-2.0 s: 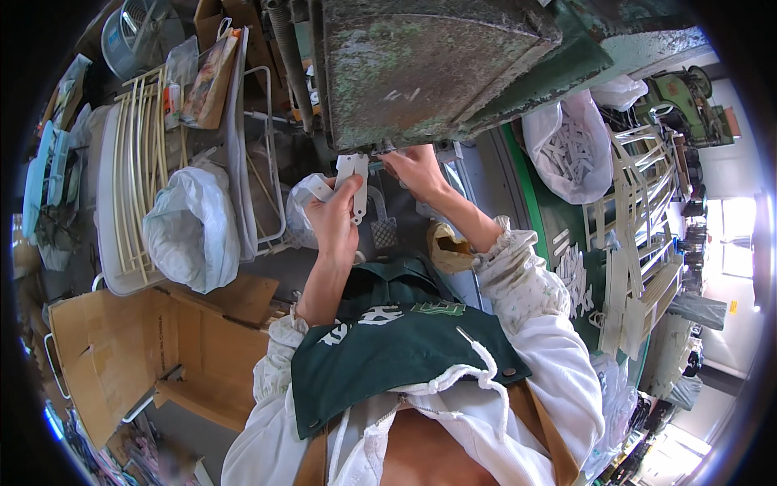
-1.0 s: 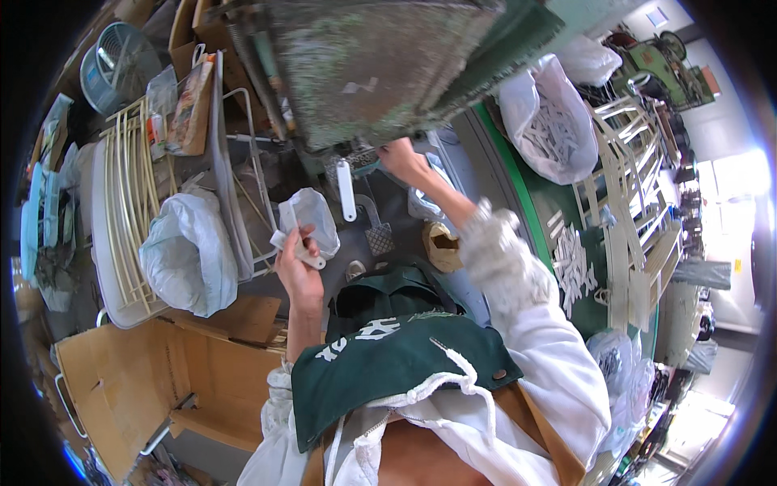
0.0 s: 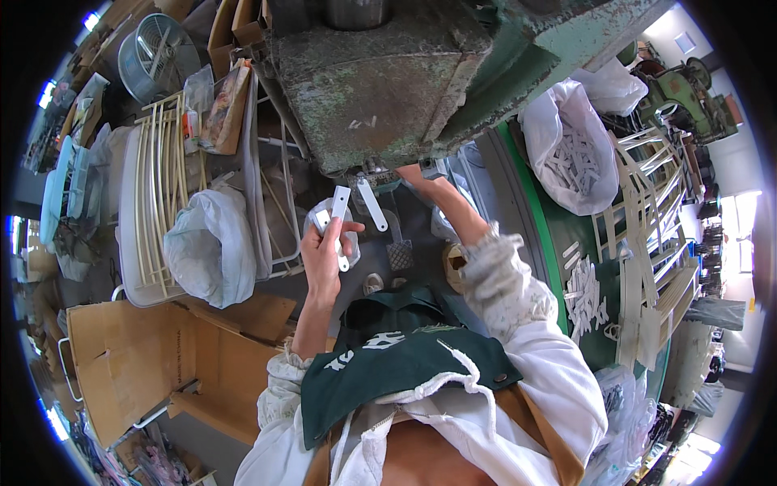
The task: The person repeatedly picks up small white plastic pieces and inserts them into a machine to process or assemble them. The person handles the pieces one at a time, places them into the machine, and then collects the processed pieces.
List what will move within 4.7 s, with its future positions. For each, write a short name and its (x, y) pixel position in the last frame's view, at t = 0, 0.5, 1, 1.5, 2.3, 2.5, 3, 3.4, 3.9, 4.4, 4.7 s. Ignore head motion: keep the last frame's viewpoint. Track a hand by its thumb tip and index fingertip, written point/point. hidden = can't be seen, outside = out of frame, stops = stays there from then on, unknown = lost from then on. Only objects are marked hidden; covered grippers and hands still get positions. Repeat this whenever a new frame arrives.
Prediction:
white flat strip with holes: (371, 204) (371, 204) (390, 203) (385, 204) hidden hidden hidden hidden hidden hidden hidden
white bracket strip: (339, 208) (360, 192) (370, 187) (360, 194) hidden hidden hidden hidden hidden hidden hidden
white bracket strip: (331, 239) (342, 207) (347, 205) (332, 204) (353, 224) (353, 227) (345, 231) (351, 229) (351, 216) (369, 190) (368, 189)
white flat strip with holes: hidden hidden (414, 197) (414, 204) (400, 194) (387, 192) (393, 194) (393, 194) (393, 194) (393, 200) (392, 201)
left hand: (341, 216)/(348, 212) (356, 199)/(364, 203) (361, 200)/(365, 212) (353, 201)/(356, 214) (358, 218)/(368, 207) (357, 218)/(369, 210) (345, 228)/(352, 213) (349, 224)/(362, 212) (350, 216)/(363, 214) (365, 191)/(377, 199) (370, 180)/(381, 198)
right hand: (389, 165)/(388, 155) (385, 197)/(394, 189) (390, 205)/(394, 216) (391, 206)/(392, 217) (401, 187)/(395, 186) (383, 186)/(380, 191) (384, 162)/(378, 152) (398, 156)/(393, 146) (385, 169)/(385, 167) (385, 195)/(394, 197) (386, 199)/(393, 209)

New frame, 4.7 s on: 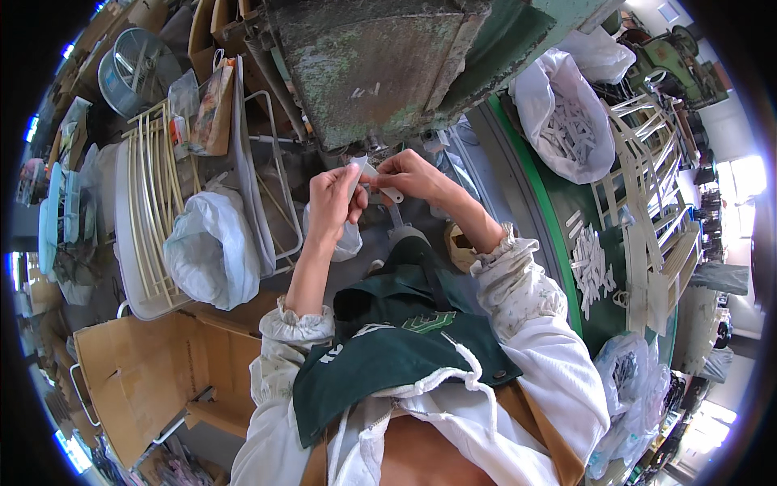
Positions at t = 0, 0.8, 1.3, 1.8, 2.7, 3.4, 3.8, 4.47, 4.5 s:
white bracket strip: (354, 176) (352, 180) (348, 176) (582, 121) hidden hidden hidden hidden hidden
white flat strip with holes: (381, 183) (380, 181) (382, 185) (585, 137) hidden hidden hidden hidden hidden
bunch of white flat strips: hidden hidden hidden hidden (586, 235) (587, 204) (493, 205) (413, 187) (411, 184)
left hand: (356, 166)/(369, 183) (348, 187)/(357, 200) (339, 187)/(352, 196) (403, 214)/(412, 215) (479, 226)/(482, 227) (483, 234)/(484, 236) (465, 210)/(467, 209) (384, 196)/(390, 199) (387, 193)/(393, 196)
right hand: (375, 184)/(382, 193) (380, 188)/(383, 201) (382, 188)/(380, 202) (565, 150)/(554, 150) (586, 233)/(592, 234) (584, 194)/(582, 195) (492, 205)/(490, 212) (403, 192)/(407, 195) (399, 188)/(404, 190)

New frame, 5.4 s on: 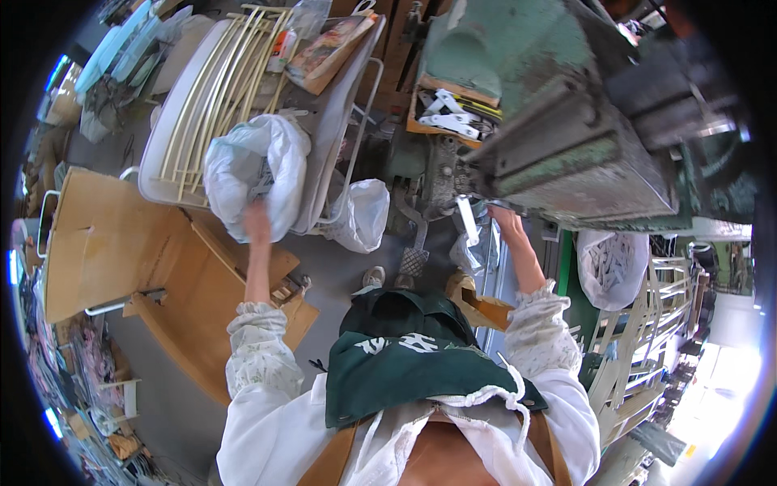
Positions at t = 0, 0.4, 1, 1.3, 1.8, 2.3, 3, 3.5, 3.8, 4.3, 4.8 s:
bunch of white flat strips: hidden hidden hidden hidden hidden hidden (498, 271) (492, 260) (502, 225) (493, 224) (494, 228)
bunch of white bracket strips: hidden hidden hidden hidden (244, 168) (404, 313) (429, 348) (409, 309) (394, 237) (420, 210) (414, 207)
white bracket strip: hidden hidden hidden hidden hidden hidden (450, 309) (450, 289) (441, 221) (454, 207) (452, 207)
left hand: (271, 205)/(268, 204) (272, 192)/(264, 178) (279, 197)/(276, 189) (274, 178)/(269, 179) (234, 157)/(232, 159) (414, 270)/(413, 285) (442, 362)/(458, 338) (429, 289)/(440, 300) (428, 237)/(429, 242) (446, 212)/(443, 220) (442, 213)/(439, 218)
right hand: (495, 193)/(498, 205) (484, 192)/(486, 200) (473, 185)/(474, 187) (473, 186)/(472, 185) (490, 211)/(491, 200) (472, 195)/(474, 193) (473, 289)/(466, 282) (469, 268)/(467, 265) (477, 230)/(482, 224) (474, 225)/(473, 239) (471, 227)/(471, 242)

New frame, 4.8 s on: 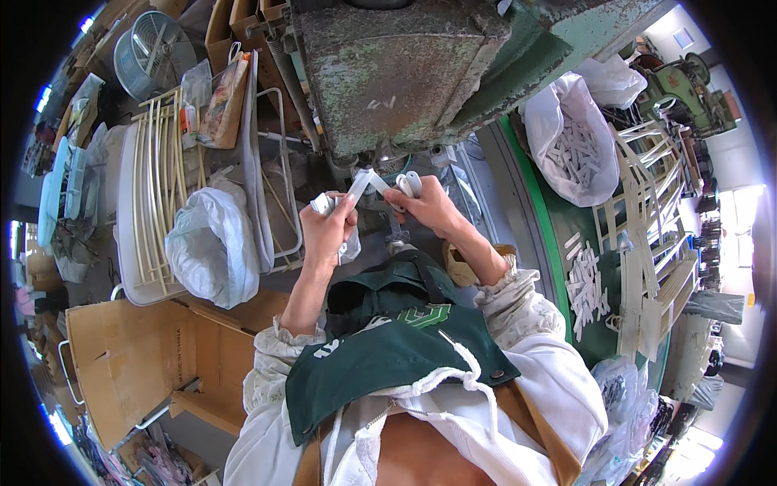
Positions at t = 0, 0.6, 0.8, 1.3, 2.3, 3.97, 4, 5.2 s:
bunch of white flat strips: (409, 183) (499, 177) (593, 169) (394, 179) hidden (402, 179) (401, 187) (421, 175)
white flat strip with holes: (384, 188) (476, 149) (589, 155) hidden hidden hidden hidden hidden
bunch of white bracket strips: (324, 205) (336, 275) (368, 303) (349, 232) (348, 232) (324, 194) (323, 200) (370, 235)
white bracket strip: (358, 186) (449, 147) (582, 143) hidden hidden hidden hidden hidden
white flat strip with holes: hidden hidden hidden (382, 181) (383, 191) (381, 185) (380, 190) (394, 221)
white bracket strip: hidden hidden hidden hidden hidden (358, 182) (359, 186) (387, 223)
left hand: (351, 197)/(353, 202) (346, 244)/(353, 245) (377, 293)/(385, 292) (360, 200)/(366, 207) (356, 215)/(359, 203) (354, 191)/(357, 196) (353, 193)/(356, 197) (361, 212)/(370, 211)
right hand: (386, 194)/(396, 208) (482, 168)/(476, 176) (571, 155)/(578, 166) (389, 178)/(388, 176) (384, 155)/(380, 146) (381, 194)/(389, 207) (381, 196)/(389, 209) (411, 172)/(410, 183)

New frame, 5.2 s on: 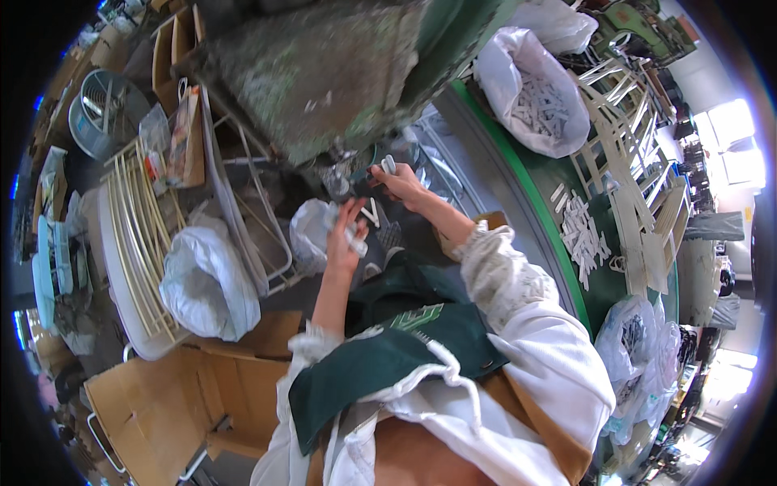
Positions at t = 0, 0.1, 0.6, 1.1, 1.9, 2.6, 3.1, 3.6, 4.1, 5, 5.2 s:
bunch of white flat strips: (388, 165) (395, 172) (379, 164) (377, 159) hidden hidden (377, 192) (367, 187) (366, 180) hidden hidden
bunch of white bracket strips: (353, 236) (335, 236) (308, 261) (325, 240) (334, 240) (330, 237) (331, 245) (304, 220) (309, 213) (321, 269) (365, 293)
white flat strip with holes: hidden hidden (365, 168) (355, 179) (355, 179) (355, 179) (355, 179) (345, 187) (350, 187) (406, 134) (546, 103)
white bracket strip: hidden hidden hidden (328, 225) (337, 221) (335, 214) (338, 202) (322, 193) (329, 184) (380, 135) (540, 97)
left hand: (339, 216)/(348, 212) (332, 217)/(342, 213) (309, 244)/(311, 235) (323, 223)/(329, 205) (330, 222)/(338, 212) (330, 214)/(332, 205) (329, 218)/(334, 207) (321, 201)/(331, 208) (329, 195)/(338, 200) (319, 252)/(332, 241) (363, 286)/(373, 272)
right hand: (377, 165)/(380, 175) (381, 173)/(384, 183) (374, 178)/(369, 179) (373, 170)/(365, 169) (351, 156)/(343, 147) (335, 169)/(336, 167) (367, 213)/(362, 200) (356, 198)/(362, 204) (355, 192)/(358, 203) (416, 150)/(410, 154) (510, 110)/(512, 115)

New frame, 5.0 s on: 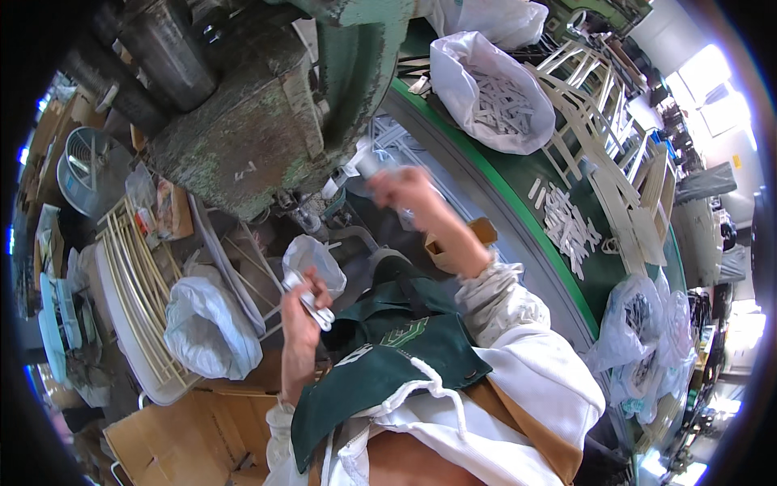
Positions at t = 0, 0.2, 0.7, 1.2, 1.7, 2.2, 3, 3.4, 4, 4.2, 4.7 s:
bunch of white bracket strips: (308, 300) (355, 318) (317, 282) (305, 282) (313, 283) (319, 275) (314, 253) (307, 258) (297, 273) (336, 308) (382, 269)
white flat strip with holes: (368, 163) (509, 106) hidden hidden hidden hidden hidden hidden hidden hidden hidden
white bracket strip: (348, 166) (505, 101) hidden hidden hidden hidden hidden hidden hidden hidden hidden
white flat strip with holes: hidden hidden (315, 215) (322, 225) (322, 225) (322, 225) (331, 225) (325, 222) (329, 201) (465, 106) hidden
white bracket strip: hidden hidden (303, 267) (277, 260) (284, 262) (300, 243) (306, 223) (305, 227) (302, 218) (444, 90) hidden
second bunch of white flat strips: hidden hidden hidden hidden hidden hidden hidden hidden hidden (568, 202) (533, 189)
left hand: (304, 284)/(316, 272) (352, 312)/(361, 297) (314, 272)/(322, 257) (293, 266)/(306, 259) (303, 269)/(311, 266) (309, 257)/(322, 261) (307, 232)/(319, 246) (302, 237)/(312, 254) (285, 254)/(316, 253) (324, 284)/(347, 282) (382, 272)/(382, 250)
right hand: (384, 176)/(380, 181) (477, 120)/(480, 124) (319, 214)/(317, 224) (321, 191)/(314, 186) (327, 187)/(322, 181) (326, 184)/(321, 175) (329, 220)/(332, 223) (333, 228)/(340, 238) (341, 207)/(344, 218) (454, 119)/(444, 126) (526, 189)/(537, 192)

